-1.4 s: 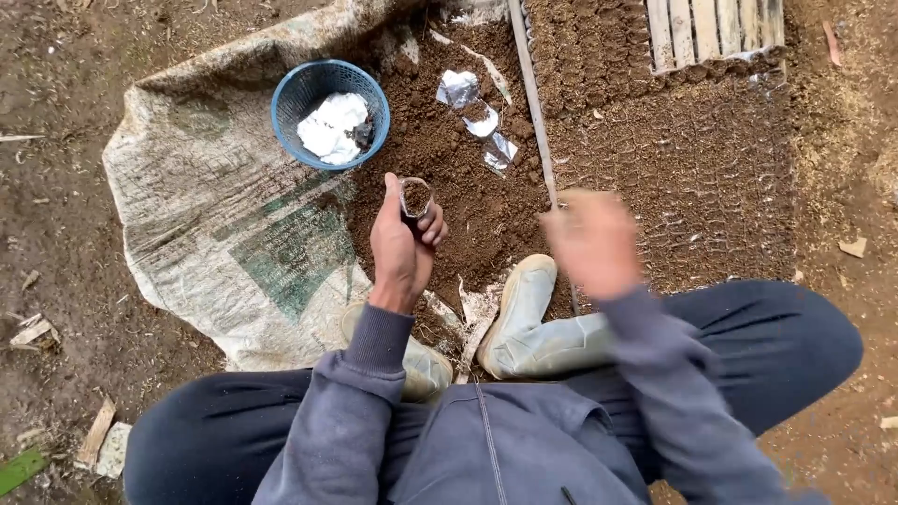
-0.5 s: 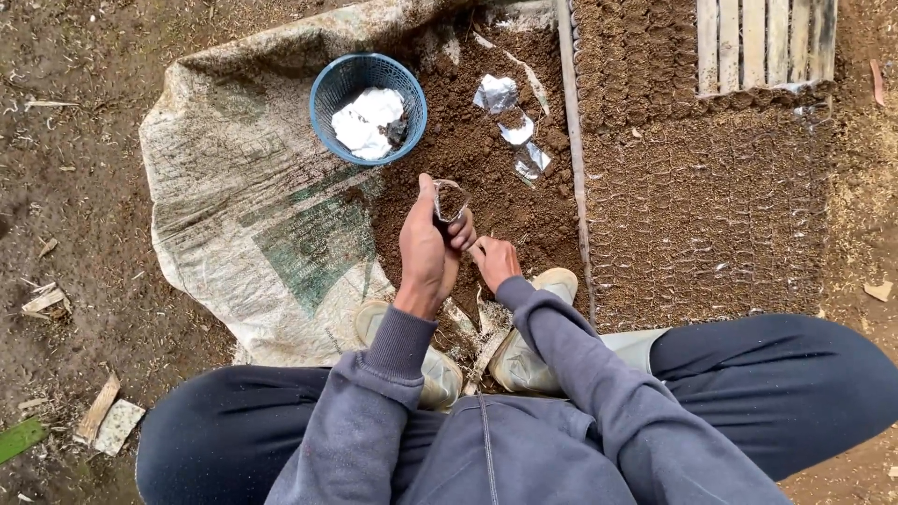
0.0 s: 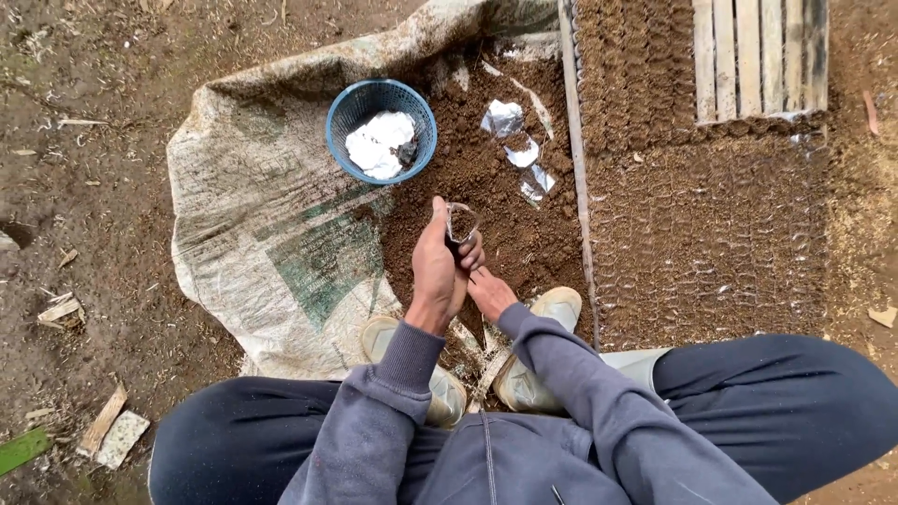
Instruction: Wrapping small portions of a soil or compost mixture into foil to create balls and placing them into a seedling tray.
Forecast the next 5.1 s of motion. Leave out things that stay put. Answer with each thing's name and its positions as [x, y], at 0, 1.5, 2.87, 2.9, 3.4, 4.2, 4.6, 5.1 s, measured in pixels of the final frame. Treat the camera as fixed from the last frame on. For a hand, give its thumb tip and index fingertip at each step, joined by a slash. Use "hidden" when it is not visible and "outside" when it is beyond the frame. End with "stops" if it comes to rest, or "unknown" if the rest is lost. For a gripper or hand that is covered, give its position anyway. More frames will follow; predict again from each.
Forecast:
small soil-filled foil pouch: [459, 226] [466, 234] [495, 261] [496, 261] [494, 257] [501, 259] [492, 252] [485, 250]
left hand: [429, 199]/[467, 225] [440, 206]/[458, 232] [482, 229]/[505, 257] [483, 229]/[506, 258] [475, 226]/[495, 256] [478, 226]/[518, 247] [459, 220]/[496, 241] [451, 218]/[497, 239]
right hand: [471, 286]/[469, 280] [495, 267]/[498, 266] [512, 254]/[503, 244] [512, 254]/[504, 245] [513, 253]/[500, 238] [510, 245]/[503, 240] [500, 268]/[500, 262] [500, 266]/[494, 255]

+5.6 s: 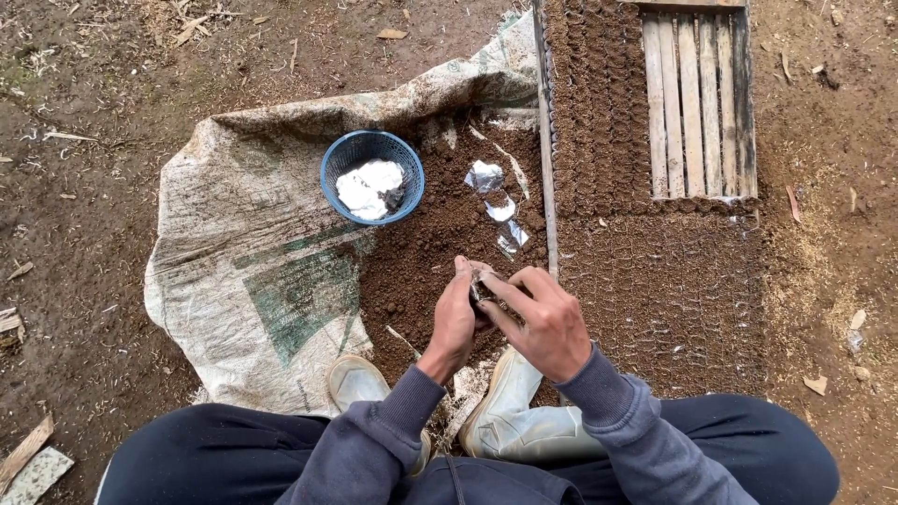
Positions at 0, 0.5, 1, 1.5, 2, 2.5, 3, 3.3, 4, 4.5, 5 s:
small soil-filled foil pouch: [481, 290] [484, 293] [479, 285] [463, 279] [448, 270] [448, 280] [471, 293] [483, 298] [487, 301] [484, 292] [511, 289]
left hand: [454, 255]/[492, 276] [464, 255]/[498, 275] [452, 248]/[489, 271] [435, 246]/[473, 265] [418, 242]/[455, 264] [423, 247]/[460, 269] [447, 260]/[478, 281] [461, 266]/[491, 289] [471, 264]/[497, 295] [461, 265]/[495, 280] [529, 312]/[524, 277]
right hand: [490, 302]/[486, 285] [496, 292]/[492, 291] [492, 298]/[488, 286] [495, 282]/[494, 277] [452, 334]/[459, 299] [447, 332]/[454, 330] [506, 304]/[495, 291] [510, 302]/[491, 289] [506, 294]/[495, 281] [502, 298]/[500, 286] [546, 294]/[536, 288]

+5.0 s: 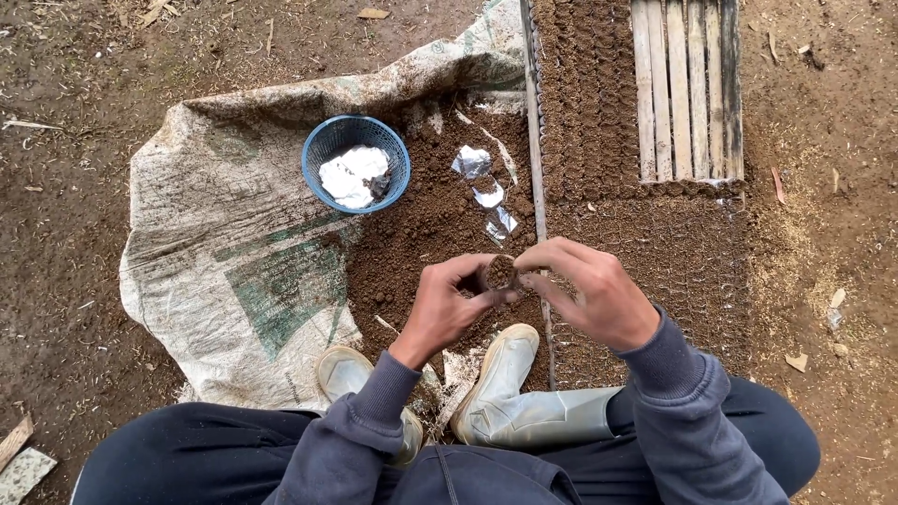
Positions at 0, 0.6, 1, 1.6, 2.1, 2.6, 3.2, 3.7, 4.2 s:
small soil-filled foil pouch: [495, 274] [496, 274] [493, 277] [491, 279] [491, 286] [487, 280] [450, 248] [446, 259] [468, 278]
left hand: [514, 297]/[509, 261] [505, 288]/[503, 257] [503, 285]/[505, 260] [511, 286]/[505, 260] [513, 302]/[504, 270] [501, 284]/[500, 260] [476, 252]/[455, 224] [473, 267]/[455, 240] [484, 288]/[481, 260]
right hand: [530, 278]/[520, 272] [515, 288]/[507, 278] [502, 292]/[496, 285] [502, 291]/[498, 287] [494, 298]/[499, 267] [497, 286]/[494, 282] [435, 332]/[454, 289] [443, 333]/[436, 324] [498, 297]/[497, 286]

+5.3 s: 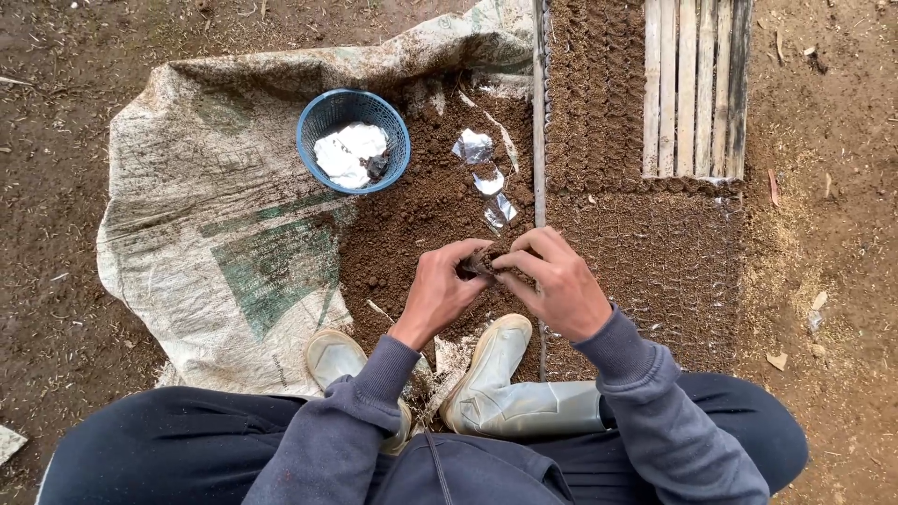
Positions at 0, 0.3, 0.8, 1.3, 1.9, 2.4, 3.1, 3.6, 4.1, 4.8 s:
small soil-filled foil pouch: [477, 264] [483, 258] [476, 259] [482, 257] [489, 263] [486, 267] [492, 259] [588, 208] [655, 168] [629, 180]
left hand: [494, 274]/[496, 246] [495, 276]/[495, 246] [495, 263]/[492, 246] [492, 270]/[495, 244] [493, 271]/[496, 249] [490, 272]/[497, 249] [497, 270]/[486, 259] [496, 284]/[477, 247] [454, 300]/[447, 275] [447, 307]/[441, 283]
right hand: [506, 268]/[501, 261] [510, 260]/[501, 239] [507, 264]/[493, 254] [490, 280]/[495, 235] [494, 275]/[495, 244] [500, 269]/[495, 246] [513, 261]/[497, 240] [591, 206]/[575, 198] [656, 170]/[652, 161] [626, 183]/[621, 175]

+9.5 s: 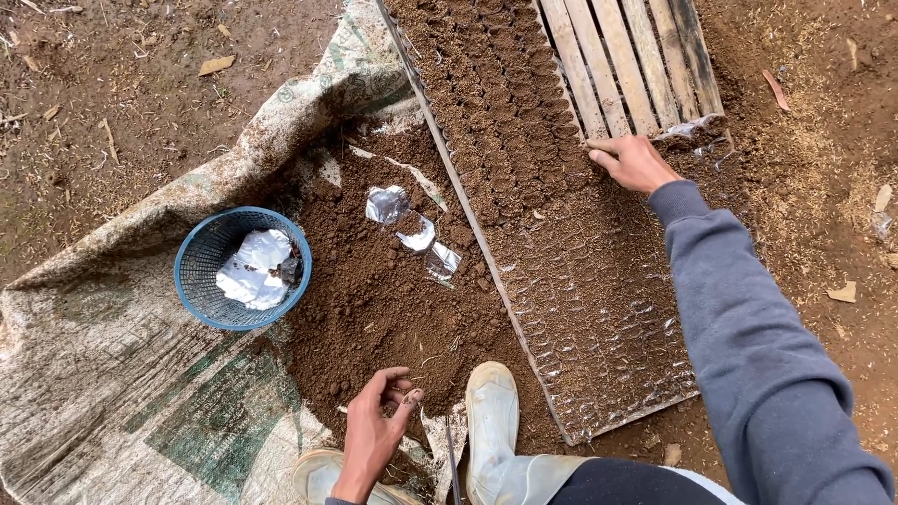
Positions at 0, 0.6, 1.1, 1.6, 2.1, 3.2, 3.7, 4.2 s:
small soil-filled foil pouch: [593, 150] [592, 150] [588, 202] stops
flat silver foil pouch: [442, 262] [442, 262] [442, 262] [419, 253] [400, 431] [397, 433] [407, 457] [409, 444]
left hand: [419, 397]/[407, 372] [418, 395]/[407, 368] [429, 405]/[396, 359] [347, 422]/[324, 387] [391, 435]/[391, 427] [394, 440]/[391, 421] [401, 448]/[401, 442] [398, 441]/[398, 430]
right hand: [595, 155]/[588, 141] [594, 153]/[586, 136] [459, 255]/[466, 257] [430, 268]/[437, 255] [395, 423]/[396, 400] [410, 435]/[401, 408] [410, 448]/[398, 422] [419, 424]/[412, 409]

